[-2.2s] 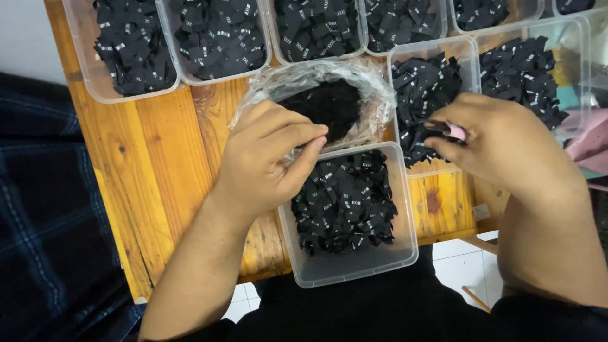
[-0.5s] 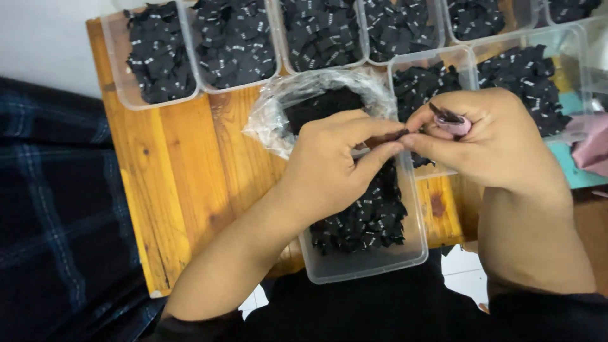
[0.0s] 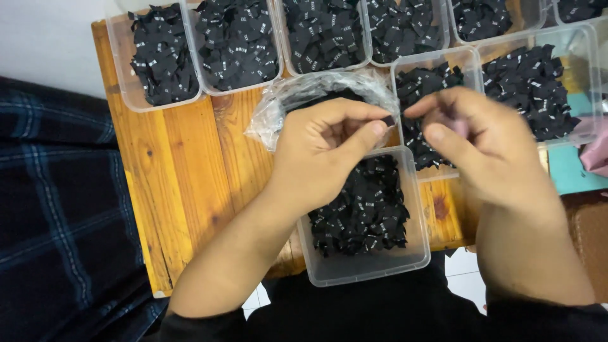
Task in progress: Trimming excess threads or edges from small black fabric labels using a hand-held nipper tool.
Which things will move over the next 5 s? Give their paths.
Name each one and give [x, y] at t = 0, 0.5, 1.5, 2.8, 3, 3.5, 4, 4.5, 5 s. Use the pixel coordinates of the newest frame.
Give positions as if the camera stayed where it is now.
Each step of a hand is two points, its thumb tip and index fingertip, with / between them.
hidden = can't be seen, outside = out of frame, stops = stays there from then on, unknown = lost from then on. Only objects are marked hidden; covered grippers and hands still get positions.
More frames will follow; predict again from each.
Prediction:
pink-handled thread nipper: [457, 125] [391, 151] [390, 158] [400, 147] [430, 146] [477, 126] [510, 119] [413, 191] [412, 168]
small black fabric label: [389, 122] [357, 140] [364, 149] [353, 149] [369, 146] hidden hidden hidden hidden
left hand: [385, 127]/[389, 116] [354, 143]/[357, 138] [360, 155]/[363, 147] [352, 157]/[353, 148] [365, 154]/[371, 138] [353, 149]/[351, 148] [343, 163]/[343, 149] [278, 128]/[282, 121] [253, 121]/[256, 113]
right hand: [430, 128]/[413, 113] [389, 158]/[383, 148] [387, 164]/[378, 152] [396, 156]/[378, 145] [397, 158]/[393, 143] [437, 130]/[438, 131] [483, 115]/[478, 103] [402, 199]/[387, 184] [398, 173]/[390, 153]

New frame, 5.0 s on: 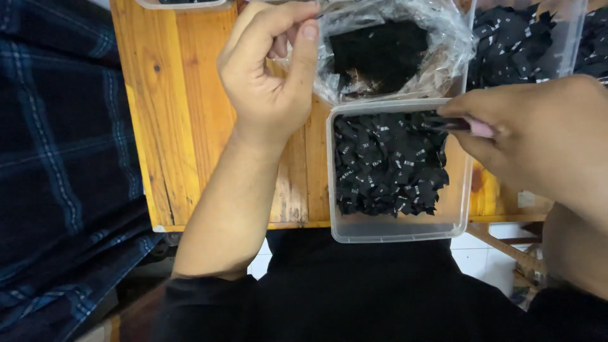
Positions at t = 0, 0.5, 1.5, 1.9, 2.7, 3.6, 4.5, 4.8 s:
pink-handled thread nipper: [470, 125] [487, 116] [404, 159] [390, 163] [426, 143] [474, 65] [465, 66] [462, 65]
left hand: [308, 23]/[315, 10] [301, 21]/[308, 5] [307, 28]/[320, 28] [310, 27]/[321, 30] [332, 48]/[344, 43] [377, 80]/[384, 62] [379, 87]/[388, 56] [383, 90]/[387, 57]
right hand: [450, 130]/[446, 104] [483, 119]/[458, 97] [411, 153]/[394, 153] [387, 170]/[387, 156] [401, 155]/[401, 151] [429, 82]/[421, 63] [402, 78]/[406, 70] [412, 75]/[418, 78]

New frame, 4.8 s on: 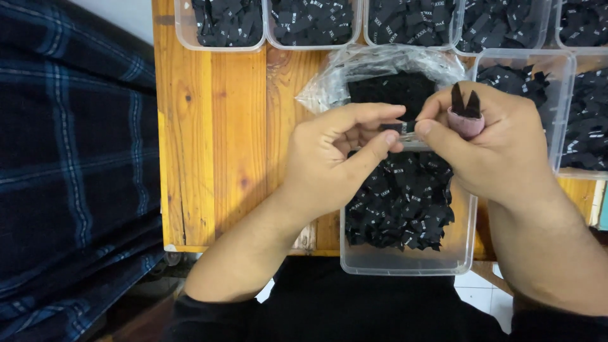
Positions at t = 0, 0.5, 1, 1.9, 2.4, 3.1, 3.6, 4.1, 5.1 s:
pink-handled thread nipper: [465, 118] [455, 119] [457, 140] [435, 156] [432, 156] [431, 161] [429, 156] [420, 143] [456, 135]
small black fabric label: [401, 127] [402, 139] [394, 125] [397, 137] [399, 138] [400, 142] [401, 141] [402, 128] hidden
left hand: [396, 136]/[401, 110] [403, 143]/[410, 135] [396, 140]/[389, 117] [391, 136]/[395, 129] [395, 141]/[397, 136] [395, 144]/[398, 142] [396, 143]/[402, 138] [400, 137]/[404, 126] [388, 128]/[403, 117]
right hand: [421, 123]/[426, 126] [413, 130]/[416, 140] [460, 155]/[431, 114] [426, 164]/[431, 147] [423, 163]/[424, 147] [422, 165]/[421, 153] [423, 160]/[417, 150] [425, 148]/[413, 153] [438, 140]/[429, 133]

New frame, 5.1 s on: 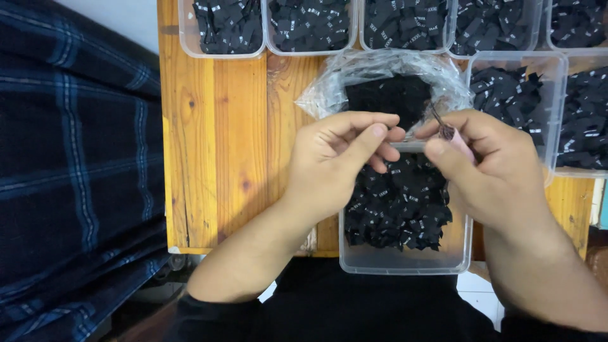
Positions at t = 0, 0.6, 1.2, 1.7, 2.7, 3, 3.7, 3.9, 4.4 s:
pink-handled thread nipper: [450, 136] [433, 132] outside [563, 4] [438, 152] [429, 152] [400, 174] [408, 197] [377, 207]
left hand: [383, 129]/[397, 119] [369, 131]/[389, 99] [370, 123]/[382, 115] [366, 119]/[374, 106] [339, 101]/[344, 92] [355, 143]/[356, 147] [337, 102]/[339, 103] [338, 103]/[342, 103] [322, 91]/[326, 83]
right hand: [433, 141]/[424, 134] [398, 134]/[403, 128] [540, 2]/[546, 13] [531, 14]/[531, 20] [430, 157]/[422, 140] [417, 152]/[419, 136] [380, 178]/[378, 176] [383, 208]/[378, 199] [375, 214]/[364, 200]

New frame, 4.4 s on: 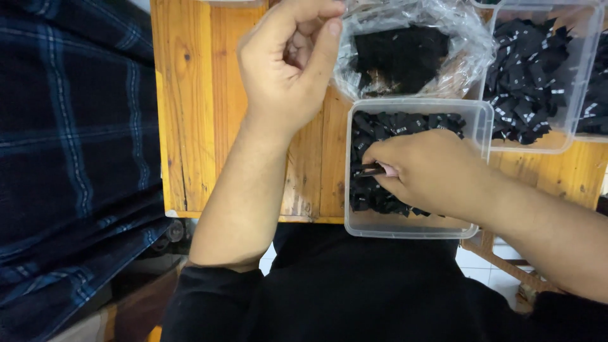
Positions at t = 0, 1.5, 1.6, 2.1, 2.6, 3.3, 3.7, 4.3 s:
pink-handled thread nipper: [383, 170] [488, 82] [488, 83] [491, 80] [456, 74] [446, 86] stops
small black fabric label: hidden [424, 82] [423, 82] [426, 77] [411, 57] [425, 60] [426, 61] [428, 66]
left hand: [333, 22]/[339, 11] [427, 94]/[422, 89] [424, 94]/[420, 88] [423, 84]/[428, 72] [408, 61]/[414, 54] [419, 58]/[425, 51] [420, 62]/[426, 57] [420, 68]/[427, 64]
right hand: [380, 177]/[369, 163] [422, 88]/[429, 87] [423, 87]/[428, 86] [433, 81]/[436, 80] [450, 82]/[422, 59] [443, 87]/[428, 84] [442, 95]/[438, 79] [438, 100]/[436, 85]

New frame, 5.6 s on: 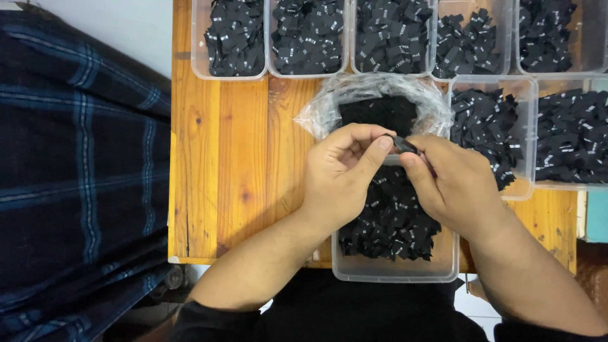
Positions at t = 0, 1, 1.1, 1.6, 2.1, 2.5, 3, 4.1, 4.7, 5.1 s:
pink-handled thread nipper: [415, 152] [428, 141] [430, 138] [452, 147] [442, 140] [446, 137] [412, 147] [439, 137] [434, 137] [412, 145]
small black fabric label: [391, 138] [388, 132] [388, 132] [388, 127] [396, 136] [402, 130] [392, 133] [394, 137] [383, 130] [387, 132]
left hand: [387, 142]/[391, 136] [385, 142]/[392, 125] [387, 143]/[393, 121] [386, 140]/[384, 120] [393, 144]/[397, 127] [396, 137]/[398, 128] [387, 140]/[392, 134] [391, 141]/[395, 132] [379, 134]/[382, 128] [379, 137]/[385, 129]
right hand: [409, 159]/[406, 145] [423, 145]/[414, 135] [423, 143]/[417, 133] [422, 148]/[422, 130] [410, 141]/[408, 136] [415, 141]/[412, 127] [413, 155]/[402, 144] [403, 139]/[401, 136] [411, 136]/[406, 132] [410, 155]/[401, 140]

